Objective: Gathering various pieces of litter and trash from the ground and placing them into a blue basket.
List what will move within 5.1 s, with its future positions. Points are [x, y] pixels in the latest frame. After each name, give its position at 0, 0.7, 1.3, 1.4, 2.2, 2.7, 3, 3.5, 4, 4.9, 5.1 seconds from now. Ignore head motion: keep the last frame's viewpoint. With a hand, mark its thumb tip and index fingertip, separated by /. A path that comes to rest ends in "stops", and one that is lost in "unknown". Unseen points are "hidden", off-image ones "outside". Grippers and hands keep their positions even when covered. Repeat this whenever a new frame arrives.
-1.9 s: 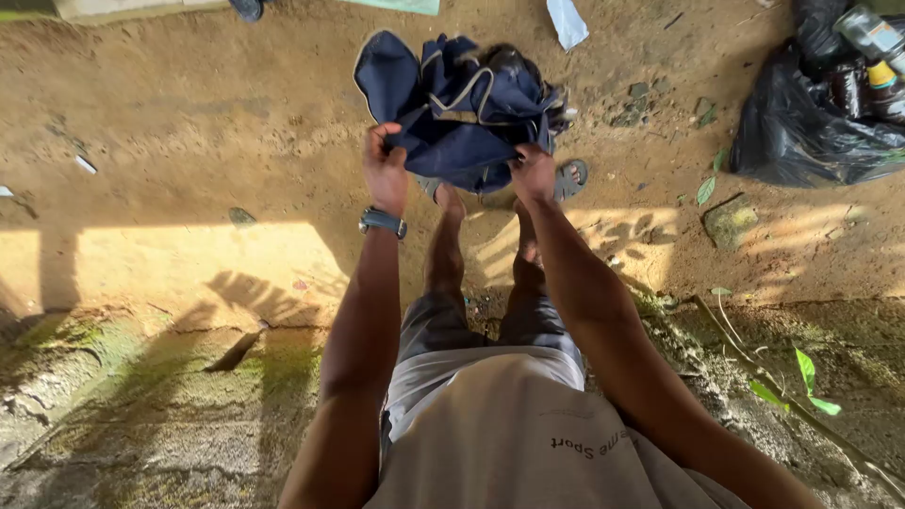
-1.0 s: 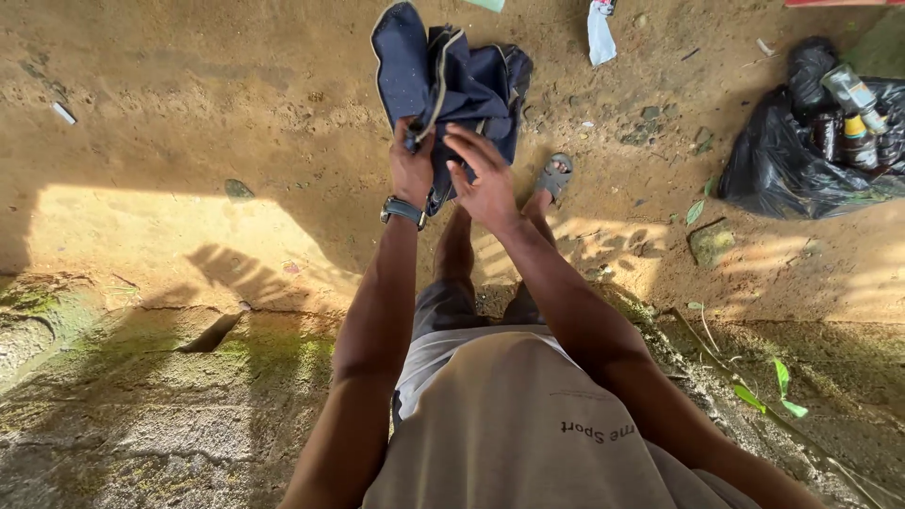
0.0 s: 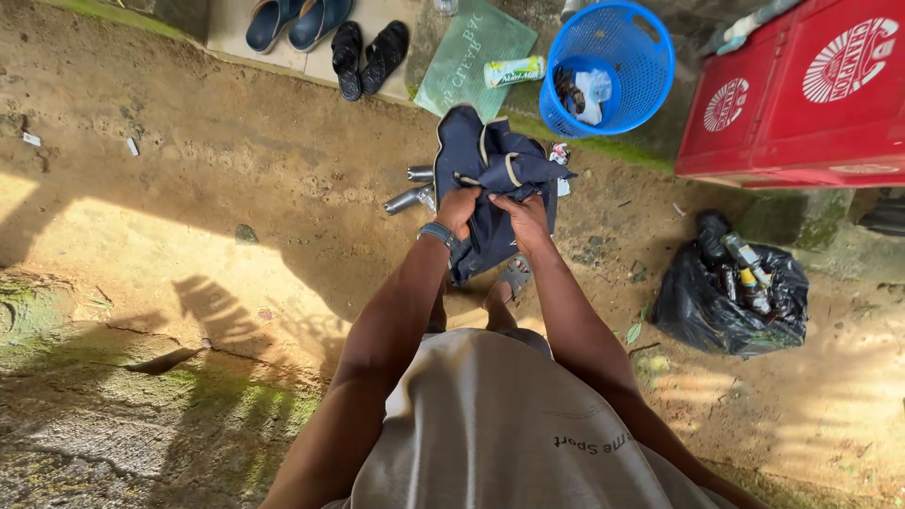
navy fabric bag with beige trim: [495, 173] [515, 180] [523, 129] [523, 130] [544, 143] [541, 144] [536, 146] [585, 138] [578, 141] [533, 84] [517, 82]
left hand: [481, 187]/[470, 186] [515, 165]/[489, 163] [507, 125]/[492, 116] [503, 117]/[496, 112] [538, 146]/[540, 149] [514, 134]/[498, 145] [520, 137]/[486, 128] [562, 150]/[585, 118] [552, 118]/[582, 94] [500, 112]/[494, 94] [473, 102]/[479, 94]
right hand: [492, 194]/[505, 180] [523, 188]/[533, 179] [596, 196]/[583, 215] [593, 190]/[564, 217] [568, 138]/[564, 137] [552, 150]/[552, 147] [614, 165]/[618, 146] [621, 131]/[595, 75] [603, 153]/[613, 105] [520, 112]/[564, 84] [487, 101]/[544, 77]

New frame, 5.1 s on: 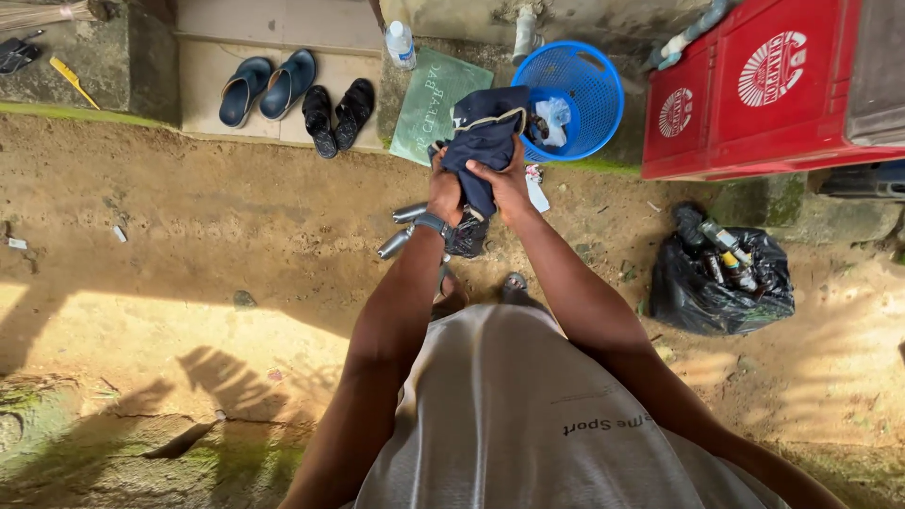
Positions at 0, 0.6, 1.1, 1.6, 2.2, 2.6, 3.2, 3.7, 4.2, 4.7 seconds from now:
navy fabric bag with beige trim: [485, 134] [569, 91] [567, 90] [557, 92] [553, 95] [543, 97] stops
dark bottle with yellow cap: [410, 212] [410, 212] [410, 212] [410, 212] [410, 212] [410, 212] [410, 212] [410, 212] [420, 202] [422, 194]
left hand: [448, 157]/[452, 149] [509, 165]/[505, 153] [507, 195]/[501, 189] [497, 212]/[488, 208] [496, 238]/[488, 233] [483, 259]/[476, 254] [457, 266]/[454, 262] [441, 244]/[430, 247] [429, 238]/[422, 233] [433, 262]/[422, 251]
right hand: [462, 160]/[509, 128] [566, 95]/[604, 74] [562, 104]/[588, 73] [546, 108]/[572, 76] [559, 104]/[575, 83] [498, 153]/[497, 149] [465, 218]/[467, 218] [440, 206]/[438, 201] stops

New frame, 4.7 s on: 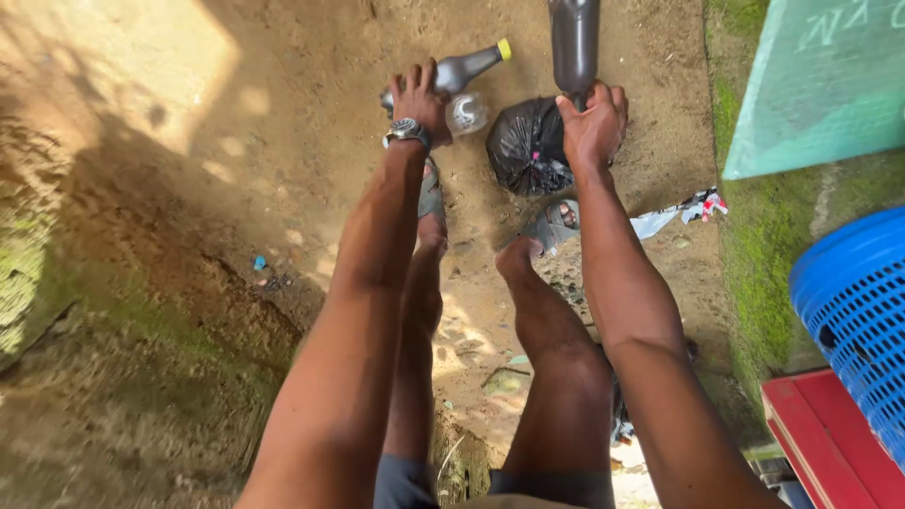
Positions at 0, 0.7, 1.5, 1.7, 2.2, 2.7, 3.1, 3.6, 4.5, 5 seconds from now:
dark bottle with yellow cap: [574, 42] outside outside outside outside outside outside outside hidden hidden
dark bottle with yellow cap: [452, 73] [839, 444] outside outside outside outside outside outside stops
clear plastic bottle: [467, 113] [701, 447] outside outside outside outside stops
small tied black plastic bag: [530, 146] [530, 146] [530, 146] [530, 146] [530, 146] [530, 146] [530, 146] [530, 146] [553, 138] [543, 145]
left hand: [441, 139]/[445, 96] outside/[770, 398] outside outside outside outside [627, 343]/[633, 322] [508, 304]/[507, 280] [526, 181]/[529, 148] [511, 159]/[510, 148]
right hand: [563, 102]/[582, 94] outside outside outside outside outside outside [745, 392]/[820, 355] [657, 209]/[671, 216] [665, 211]/[670, 207]

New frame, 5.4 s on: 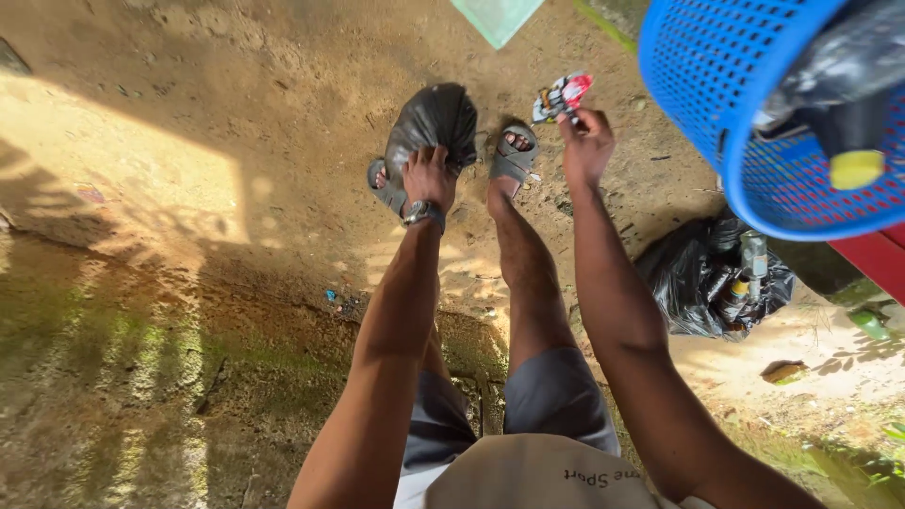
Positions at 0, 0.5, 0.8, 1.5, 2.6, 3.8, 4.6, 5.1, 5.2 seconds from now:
small tied black plastic bag: [433, 134] [470, 218] [636, 381] outside [895, 138] [885, 133] stops
white and red wrapper: [561, 98] [862, 213] outside outside stops
left hand: [451, 168]/[444, 156] [450, 277]/[452, 263] [516, 420]/[535, 415] [902, 324]/outside [756, 257]/[784, 202] [510, 137]/[500, 47] [313, 34]/outside [304, 19]/outside [317, 16]/outside
right hand: [559, 116]/[565, 112] [887, 270]/outside outside outside [852, 245]/outside unknown

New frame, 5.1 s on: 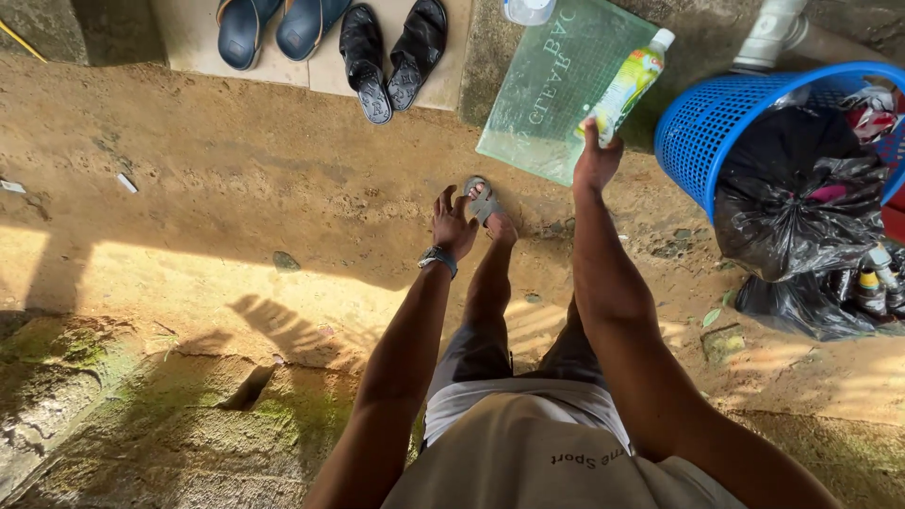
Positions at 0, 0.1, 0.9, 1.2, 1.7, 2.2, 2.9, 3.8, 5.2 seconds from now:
green and yellow Nutri-Milk bottle: [624, 91] [618, 118] [595, 150] [587, 213] [611, 313] [658, 477] [422, 426] [375, 399] [368, 413]
white bottle cap: [662, 40] [651, 75] [611, 97] [585, 168] [642, 312] outside [463, 451] [388, 433] [377, 444]
left hand: [474, 221]/[469, 203] [480, 219]/[476, 201] [495, 237]/[489, 221] [572, 266]/[550, 233] [652, 372]/[591, 333] [644, 504]/outside [420, 452]/[387, 488] [378, 435]/[331, 461] [411, 431]/[351, 431]
right hand: [586, 117]/[609, 131] [582, 141]/[602, 155] [567, 208]/[594, 209] [579, 296]/[615, 261] [658, 379]/[693, 314] [745, 409]/[761, 365] [664, 363]/[668, 332] [387, 434]/[399, 397] [380, 469]/[379, 431]

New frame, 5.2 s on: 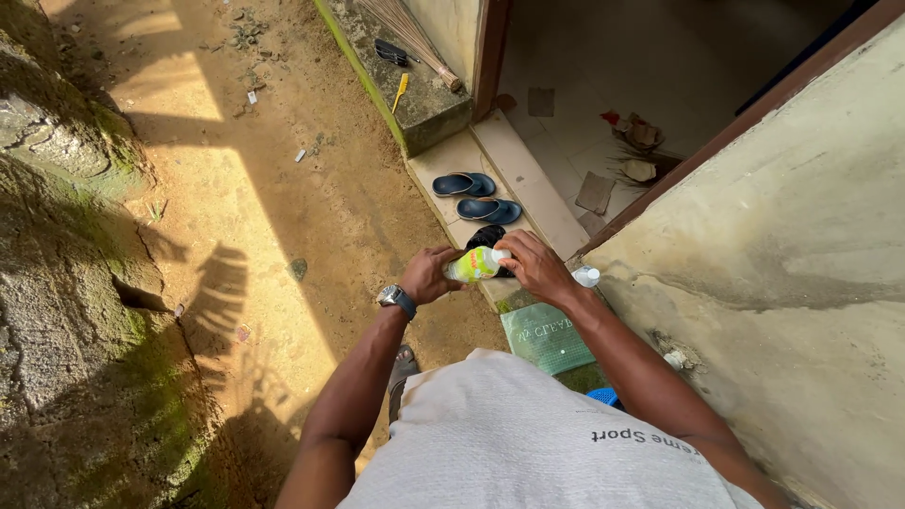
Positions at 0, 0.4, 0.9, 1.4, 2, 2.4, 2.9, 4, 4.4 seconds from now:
green and yellow Nutri-Milk bottle: [475, 264] [463, 260] [449, 261] [444, 265] [445, 268] [443, 273] [432, 265] [365, 179] [357, 162]
white bottle cap: [502, 256] [489, 252] [475, 252] [471, 254] [471, 256] [470, 263] [460, 257] [457, 207] [454, 207]
left hand: [478, 289]/[470, 258] [459, 276]/[453, 243] [444, 287]/[438, 251] [442, 292]/[435, 257] [446, 290]/[432, 253] [440, 297]/[432, 261] [426, 290]/[418, 255] [372, 186]/[351, 159] [365, 173]/[341, 145]
right hand: [512, 253]/[514, 250] [492, 238]/[496, 235] [474, 252]/[475, 244] [466, 252]/[471, 240] [476, 262]/[463, 242] [479, 271]/[461, 250] [458, 256]/[459, 249] [452, 215]/[458, 192] [455, 221]/[454, 196]

